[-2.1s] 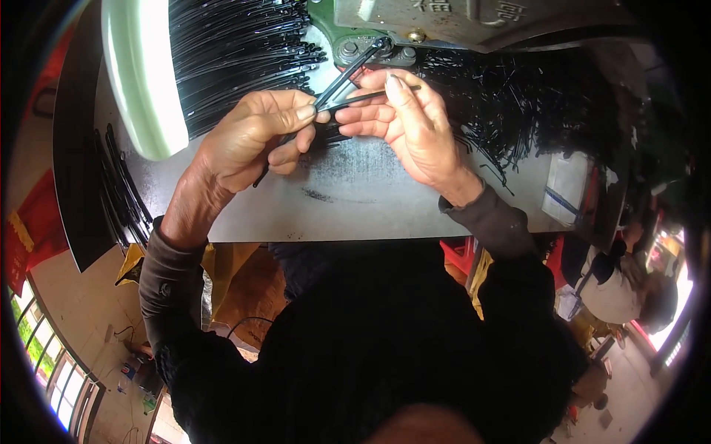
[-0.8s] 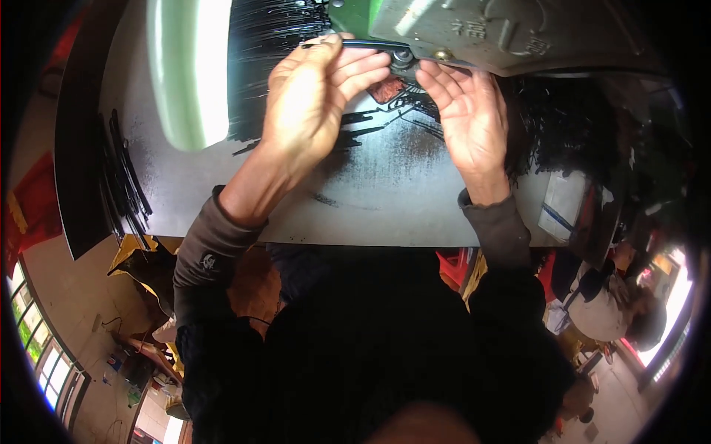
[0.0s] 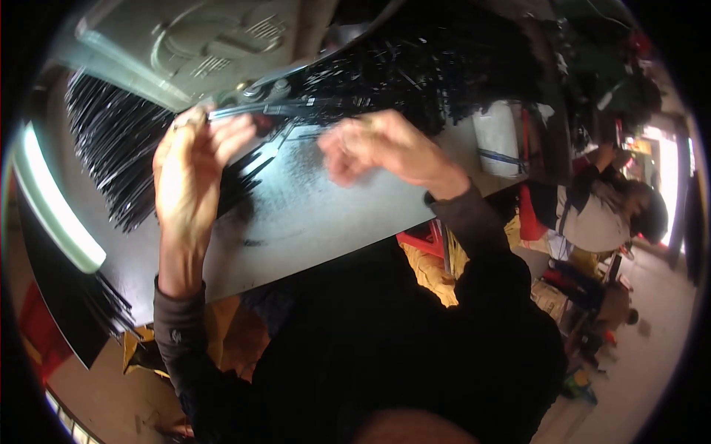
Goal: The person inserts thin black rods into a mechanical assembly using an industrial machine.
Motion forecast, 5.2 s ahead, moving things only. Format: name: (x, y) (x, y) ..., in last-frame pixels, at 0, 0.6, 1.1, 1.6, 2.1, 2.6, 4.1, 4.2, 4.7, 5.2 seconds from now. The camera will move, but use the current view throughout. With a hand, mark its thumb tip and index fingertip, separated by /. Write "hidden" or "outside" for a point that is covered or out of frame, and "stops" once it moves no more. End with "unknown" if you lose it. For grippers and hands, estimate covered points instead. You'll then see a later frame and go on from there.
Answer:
black folding umbrella rib: (267, 109) (280, 209) (243, 180) (245, 193) (254, 177) (254, 176) (274, 165) (273, 164) (265, 175) (141, 265)
long thin black rod: hidden hidden (324, 178) (301, 176) (295, 172) (289, 171) (284, 172) (283, 172) (283, 186) (145, 269)
left hand: (189, 119)/(208, 113) (233, 156)/(250, 152) (241, 125)/(249, 122) (251, 119)/(246, 99) (259, 110)/(256, 84) (256, 109)/(255, 88) (265, 93)/(245, 89) (264, 93)/(244, 89) (265, 93)/(248, 97) (122, 197)/(103, 173)
right hand: (354, 136)/(336, 144) (467, 62)/(465, 53) (272, 121)/(271, 120) (265, 110)/(263, 112) (271, 97)/(265, 103) (267, 96)/(261, 105) (270, 115)/(288, 152) (268, 116)/(288, 152) (282, 123)/(294, 159) (324, 95)/(320, 85)

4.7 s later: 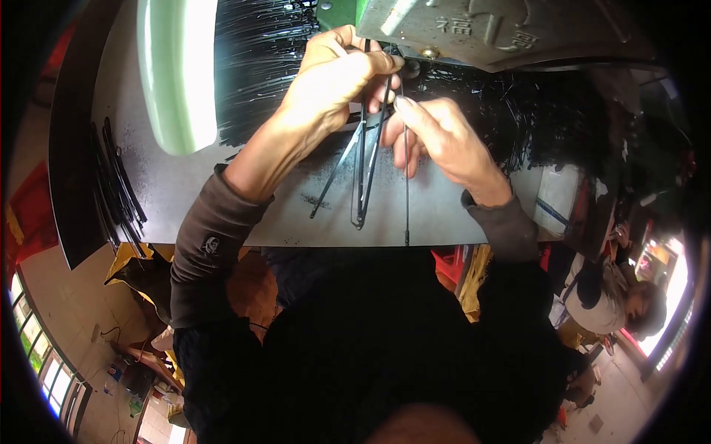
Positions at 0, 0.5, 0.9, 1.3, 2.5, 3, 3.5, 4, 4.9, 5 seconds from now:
black folding umbrella rib: (364, 139) (183, 176) hidden hidden hidden hidden hidden hidden hidden hidden
long thin black rod: (405, 159) (193, 182) (146, 190) (146, 190) (146, 190) hidden hidden hidden hidden hidden
short black wire link: hidden hidden (412, 167) (385, 169) (381, 108) (387, 101) (378, 106) (378, 111) (401, 76) (400, 76)
short black rib strut: hidden hidden (312, 168) (318, 151) (342, 95) (344, 112) (336, 116) (341, 79) (374, 55) (374, 56)
left hand: (398, 64)/(381, 59) (193, 97)/(184, 63) (306, 174)/(302, 167) (317, 147)/(315, 145) (339, 104)/(343, 91) (334, 119)/(340, 110) (321, 126)/(334, 113) (346, 83)/(348, 74) (366, 78)/(375, 54) (366, 75)/(375, 53)
right hand: (404, 99)/(395, 137) (450, 93)/(455, 84) (429, 165)/(434, 165) (395, 176)/(395, 170) (381, 119)/(376, 111) (386, 109)/(384, 98) (377, 117)/(375, 106) (378, 126)/(373, 113) (400, 82)/(392, 78) (399, 83)/(391, 78)

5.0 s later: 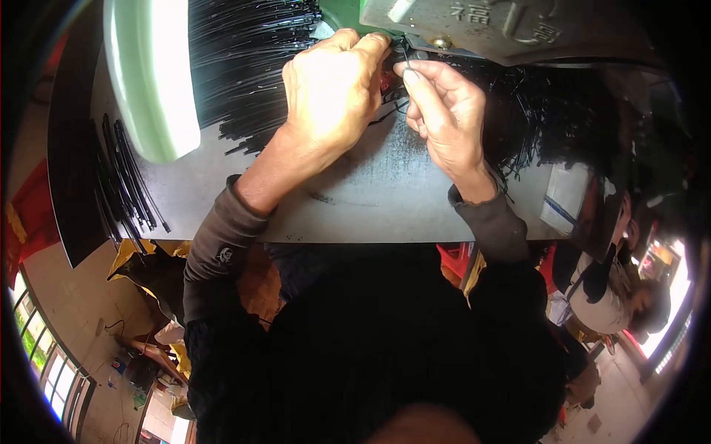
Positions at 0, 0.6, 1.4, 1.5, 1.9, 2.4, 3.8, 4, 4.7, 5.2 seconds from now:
short black wire link: (408, 68) (375, 95) (410, 151) (406, 155) (473, 188) (470, 178) stops
short black rib strut: (380, 47) (371, 126) (420, 149) (419, 150) (481, 196) (473, 191) stops
black folding umbrella rib: hidden hidden (318, 112) (322, 121) (353, 155) (387, 159) (382, 156) (382, 156) (381, 157) (377, 162)
left hand: (371, 67)/(381, 44) (320, 57)/(324, 40) (360, 93)/(380, 71) (360, 109)/(385, 84) (367, 150)/(387, 136) (398, 160)/(412, 151) (397, 161)/(408, 152) stops
right hand: (406, 75)/(398, 70) (377, 93)/(361, 106) (404, 160)/(405, 153) (409, 155)/(412, 147) (462, 196)/(468, 190) (459, 191)/(467, 188) stops

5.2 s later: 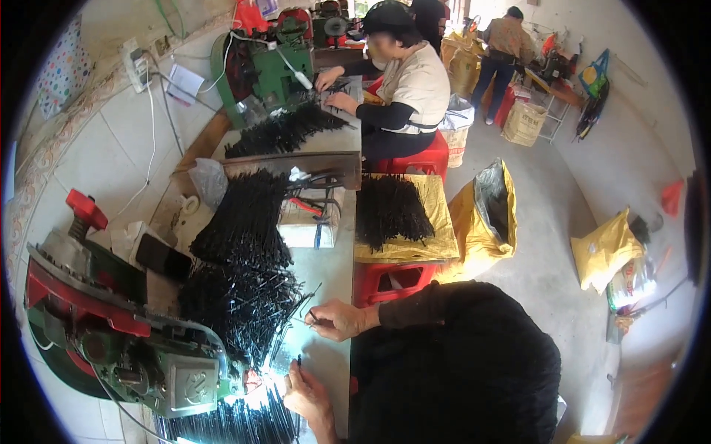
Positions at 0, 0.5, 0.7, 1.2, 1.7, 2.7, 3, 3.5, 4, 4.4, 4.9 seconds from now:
short black wire link: (306, 322) (300, 332) (277, 382) (256, 375) (250, 370) hidden hidden hidden hidden hidden hidden
short black rib strut: (314, 317) (306, 325) (277, 372) (258, 365) (255, 361) (259, 382) (257, 386) hidden hidden hidden hidden
black folding umbrella rib: (298, 380) (279, 416) (271, 426) (264, 411) (256, 409) (258, 404) (261, 408) (234, 372) (228, 370) stops
left hand: (300, 370)/(294, 361) (269, 389)/(260, 383) (252, 400)/(245, 397) (245, 387)/(240, 385) (238, 380)/(235, 379) (260, 412)/(267, 411) (261, 417)/(270, 415) (241, 416)/(242, 407) (226, 401)/(228, 394) stops
right hand: (315, 326)/(314, 323) (304, 335)/(296, 333) (284, 380)/(274, 381) (264, 377)/(255, 376) (254, 371)/(248, 372) (248, 369)/(253, 380) (243, 371)/(247, 385) (231, 327)/(233, 342) (224, 327)/(227, 340) stops

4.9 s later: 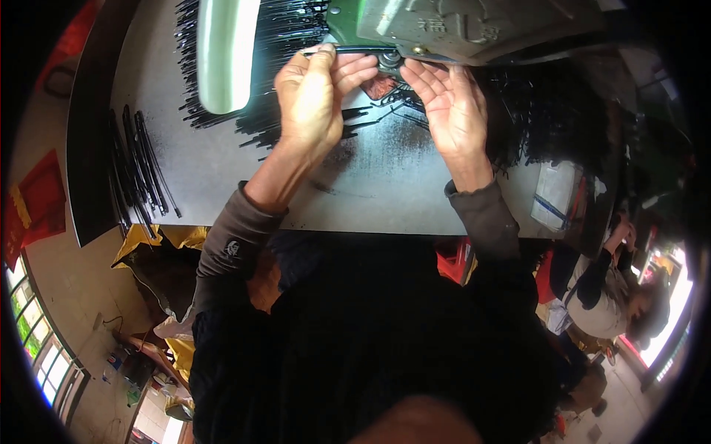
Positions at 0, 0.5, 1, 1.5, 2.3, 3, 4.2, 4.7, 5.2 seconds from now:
black folding umbrella rib: (389, 50) (395, 105) (377, 178) (347, 137) (348, 139) (343, 129) (348, 130) (168, 165) hidden
long thin black rod: hidden hidden hidden (430, 154) (419, 155) (440, 128) (383, 151) (176, 164) hidden
short black wire link: hidden hidden hidden hidden hidden hidden hidden (416, 117) (392, 94)
left hand: (324, 43)/(338, 49) (317, 62)/(330, 67) (361, 104)/(372, 117) (366, 86)/(373, 86) (382, 81)/(378, 61) (381, 70)/(384, 62) (388, 59)/(387, 58) (170, 102)/(157, 81) (313, 158)/(310, 152)
right hand: (462, 60)/(441, 58) (494, 151)/(486, 150) (560, 125)/(565, 119) (396, 90)/(391, 81) (393, 76)/(387, 79) (403, 63)/(393, 86) (381, 109)/(364, 144) (432, 128)/(434, 128) (405, 108)/(406, 107)

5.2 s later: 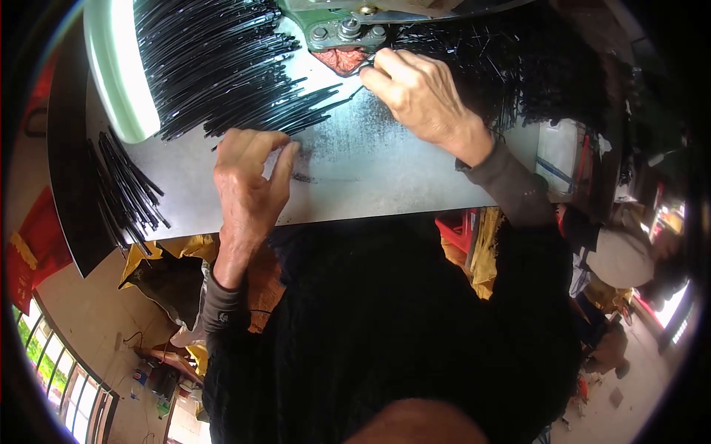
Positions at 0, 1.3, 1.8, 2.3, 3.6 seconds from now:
short black wire link: (367, 67) (407, 111) (403, 120) hidden hidden
short black wire links: hidden (376, 62) (356, 82) (377, 125) (404, 119)
left hand: (290, 147)/(285, 142) (366, 66)/(361, 60) (335, 104)/(329, 105) (360, 154)/(358, 163) (410, 191)/(415, 180)
right hand: (384, 80)/(383, 79) (425, 96)/(421, 82) (439, 103)/(439, 91) (379, 144)/(371, 136) (421, 116)/(428, 116)

